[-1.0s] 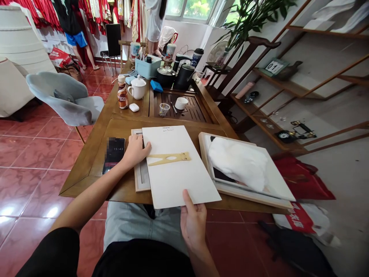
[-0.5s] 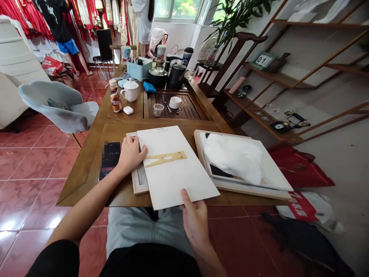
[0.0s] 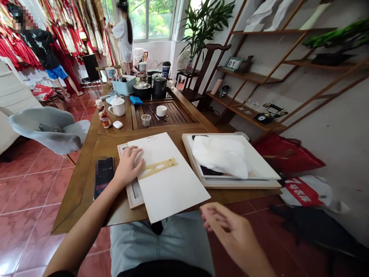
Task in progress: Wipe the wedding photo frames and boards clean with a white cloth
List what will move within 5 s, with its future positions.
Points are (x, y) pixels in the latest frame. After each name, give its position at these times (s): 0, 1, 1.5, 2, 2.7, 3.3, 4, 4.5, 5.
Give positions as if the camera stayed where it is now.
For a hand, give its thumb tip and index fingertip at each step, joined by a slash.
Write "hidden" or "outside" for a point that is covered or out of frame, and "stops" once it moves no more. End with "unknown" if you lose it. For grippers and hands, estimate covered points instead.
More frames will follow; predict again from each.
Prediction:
white cloth: (221, 156) (160, 145) (157, 149) (160, 149) (162, 150) (164, 149) (164, 149) (163, 149) (166, 147)
left hand: (142, 159)/(143, 151) (145, 204)/(158, 192) unknown
right hand: (201, 207)/(199, 209) (165, 154)/(153, 144) (164, 159)/(152, 151) (166, 161)/(150, 152) (162, 167)/(154, 156) (164, 166)/(157, 155) (163, 166)/(156, 156) (163, 167)/(156, 157) (164, 164)/(157, 155)

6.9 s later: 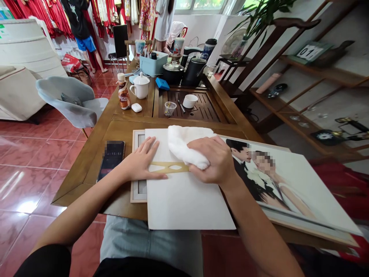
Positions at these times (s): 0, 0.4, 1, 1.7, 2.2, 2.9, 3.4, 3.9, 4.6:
white cloth: (190, 146) (179, 157) (181, 154) (184, 155) (185, 164) (184, 175) (193, 174) (187, 172) (186, 150)
right hand: (188, 162)/(182, 151) (185, 183)/(172, 174) (183, 178)/(173, 170) (194, 180)/(183, 177) (201, 194)/(190, 194) (200, 204)/(189, 204) (203, 199)/(194, 202) (196, 198)/(187, 200) (190, 168)/(183, 164)

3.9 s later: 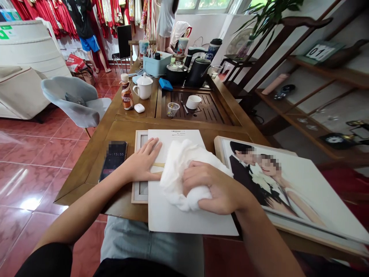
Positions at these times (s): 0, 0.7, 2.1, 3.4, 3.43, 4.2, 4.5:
white cloth: (190, 174) (189, 152) (192, 147) (192, 146) (191, 147) (190, 147) (186, 148)
right hand: (199, 201)/(189, 203) (193, 170)/(186, 167) (181, 165)/(175, 150) (183, 166)/(175, 151) (183, 167)/(175, 152) (183, 167)/(175, 152) (183, 170)/(174, 155)

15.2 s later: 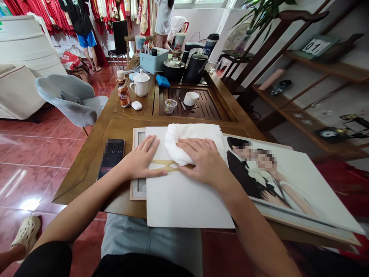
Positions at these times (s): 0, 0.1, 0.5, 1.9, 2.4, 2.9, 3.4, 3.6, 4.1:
white cloth: (191, 143) (191, 143) (191, 143) (185, 145) (188, 144) (184, 144) (183, 145) (183, 146) (187, 144)
right hand: (180, 161)/(174, 147) (181, 161)/(175, 147) (180, 161)/(174, 146) (179, 168)/(170, 153) (180, 163)/(174, 149) (179, 167)/(172, 154) (178, 169)/(170, 157) (179, 167)/(171, 154) (181, 164)/(173, 152)

